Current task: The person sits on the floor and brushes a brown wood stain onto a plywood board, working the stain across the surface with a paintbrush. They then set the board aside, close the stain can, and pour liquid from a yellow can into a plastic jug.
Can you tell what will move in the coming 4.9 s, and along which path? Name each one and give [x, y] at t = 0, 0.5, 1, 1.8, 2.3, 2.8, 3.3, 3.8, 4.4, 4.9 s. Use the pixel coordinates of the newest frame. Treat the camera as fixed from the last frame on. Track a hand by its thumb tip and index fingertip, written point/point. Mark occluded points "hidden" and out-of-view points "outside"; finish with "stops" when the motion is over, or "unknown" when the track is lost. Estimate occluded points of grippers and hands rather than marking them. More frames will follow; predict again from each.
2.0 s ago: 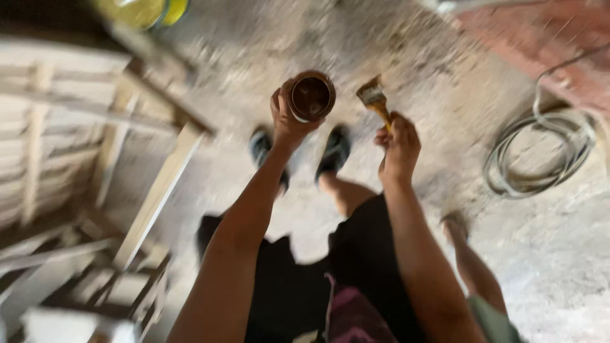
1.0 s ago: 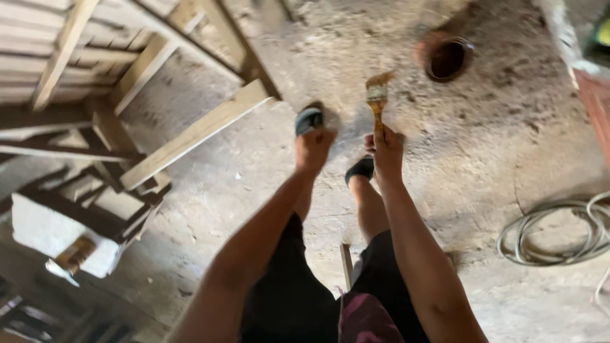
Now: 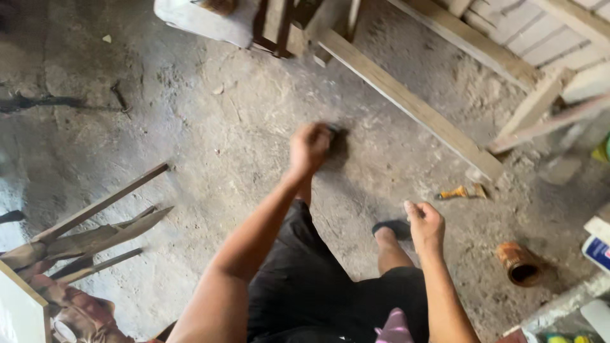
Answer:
knife with stained tip: hidden hidden [475, 282] outside outside outside outside outside outside [521, 335]
large yellow and green can: outside outside outside outside [575, 186] [543, 197] [479, 232] [484, 239] [485, 242] [487, 245]
small round metal cap: hidden hidden hidden hidden hidden hidden [492, 249] [497, 262] hidden hidden
left hand: [332, 117]/[333, 108] outside [407, 249]/[406, 244] [530, 249]/[570, 240] unknown
right hand: [401, 185]/[404, 195] [328, 133]/[332, 137] [417, 237]/[412, 224] [492, 335]/[494, 334] outside outside [536, 328]/[535, 329] [522, 284]/[519, 291] [520, 285]/[523, 287] [520, 279]/[532, 281]

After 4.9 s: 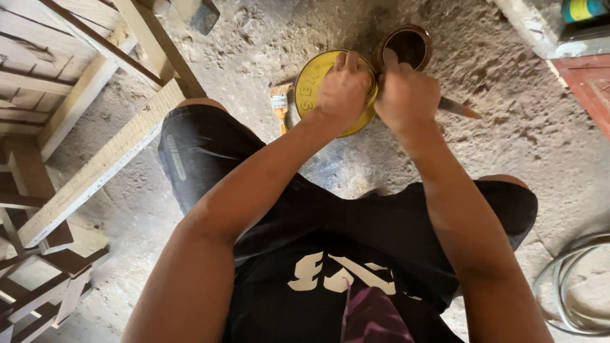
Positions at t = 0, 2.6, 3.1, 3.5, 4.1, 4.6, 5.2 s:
knife with stained tip: [441, 103] hidden [463, 115] [463, 115] hidden hidden hidden
large yellow and green can: [335, 93] [335, 94] [338, 93] [344, 105] [438, 130] [444, 118] [439, 104]
left hand: [368, 80]/[369, 60] [327, 138]/[363, 105] [323, 113]/[341, 108] [328, 123]/[338, 124] [436, 174]/[452, 154] [465, 166]/[477, 146] [477, 140]/[480, 114]
right hand: [374, 61]/[379, 42] [412, 73]/[417, 50] [425, 80]/[431, 58] [417, 95]/[424, 79] [472, 85]/[459, 69] [446, 98]/[458, 92] [428, 76]/[432, 86]

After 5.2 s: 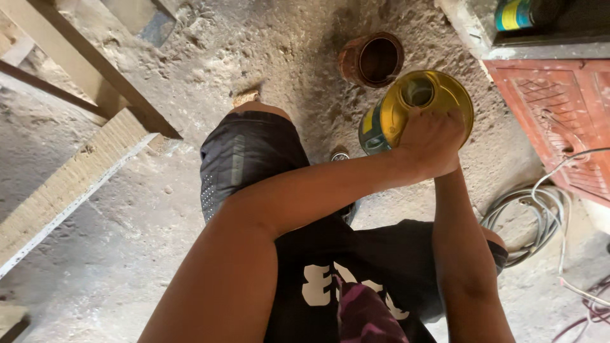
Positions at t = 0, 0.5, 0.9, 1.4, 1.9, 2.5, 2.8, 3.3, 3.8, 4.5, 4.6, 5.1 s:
large yellow and green can: [417, 114] [419, 112] [421, 110] [421, 107] [420, 107] [422, 105] [449, 100] [442, 94] [446, 92] [428, 123] [428, 119] [428, 111]
left hand: [448, 144]/[450, 121] [453, 146]/[455, 122] [457, 150]/[458, 122] [458, 143]/[460, 118] [461, 143]/[460, 112] [468, 140]/[469, 111] [522, 148]/[524, 128] [512, 142]/[510, 135] [473, 165]/[499, 135] [420, 175]/[438, 167] [420, 174]/[443, 161] [412, 164]/[439, 151]
right hand: [408, 90]/[410, 98] [410, 99]/[411, 101] [428, 108]/[443, 109] [436, 122]/[439, 120] [435, 109]/[432, 119] [412, 98]/[415, 99] [397, 90]/[404, 87] [393, 92]/[406, 83] [443, 95]/[463, 81] [484, 121]/[478, 84] [470, 140]/[462, 109] [473, 103]/[475, 64]

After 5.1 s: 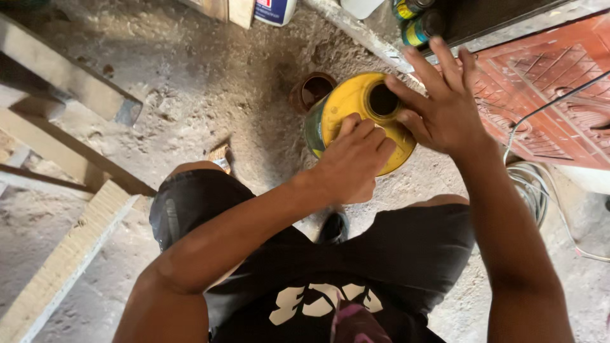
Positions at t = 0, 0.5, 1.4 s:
large yellow and green can: [360, 124] [366, 124] [324, 95]
left hand: [365, 170]/[381, 153] [358, 178]/[379, 159] [336, 141]/[349, 112]
right hand: [390, 108]/[383, 80] [370, 63]/[354, 47] [331, 100]/[352, 53]

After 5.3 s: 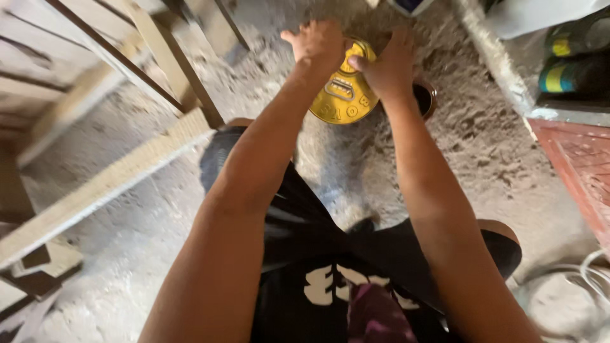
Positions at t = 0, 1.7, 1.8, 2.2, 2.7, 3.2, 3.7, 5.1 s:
large yellow and green can: [341, 86] outside stops
translucent plastic jug with dark label: [534, 16] hidden [603, 11] [571, 184] [460, 194] [454, 191] [453, 184] [449, 181]
blue screw cap: hidden hidden hidden [598, 113] [444, 159] [441, 154] [437, 146] [441, 152]
left hand: [361, 36]/[336, 18] [382, 84]/[386, 34] [409, 116]/[422, 69] [474, 155]/[506, 117] [413, 180]/[455, 165] [449, 175]/[433, 146] [447, 160]/[411, 147] [445, 151]/[468, 144]

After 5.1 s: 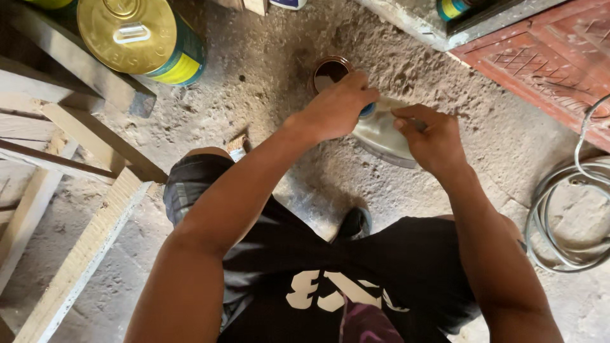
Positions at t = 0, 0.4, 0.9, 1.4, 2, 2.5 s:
translucent plastic jug with dark label: [391, 133] [387, 131] [389, 129] [380, 121] stops
blue screw cap: [367, 109] [364, 92] [360, 69] [331, 42] stops
left hand: [369, 107]/[386, 91] [385, 97]/[345, 104] [383, 76]/[359, 74] [355, 40]/outside [354, 37]/[324, 1] [351, 40]/[327, 0]
right hand: [398, 123]/[397, 112] [398, 118]/[397, 108] [402, 112]/[401, 102] [382, 91]/[381, 81] [369, 81]/[368, 75] [368, 81]/[366, 72]

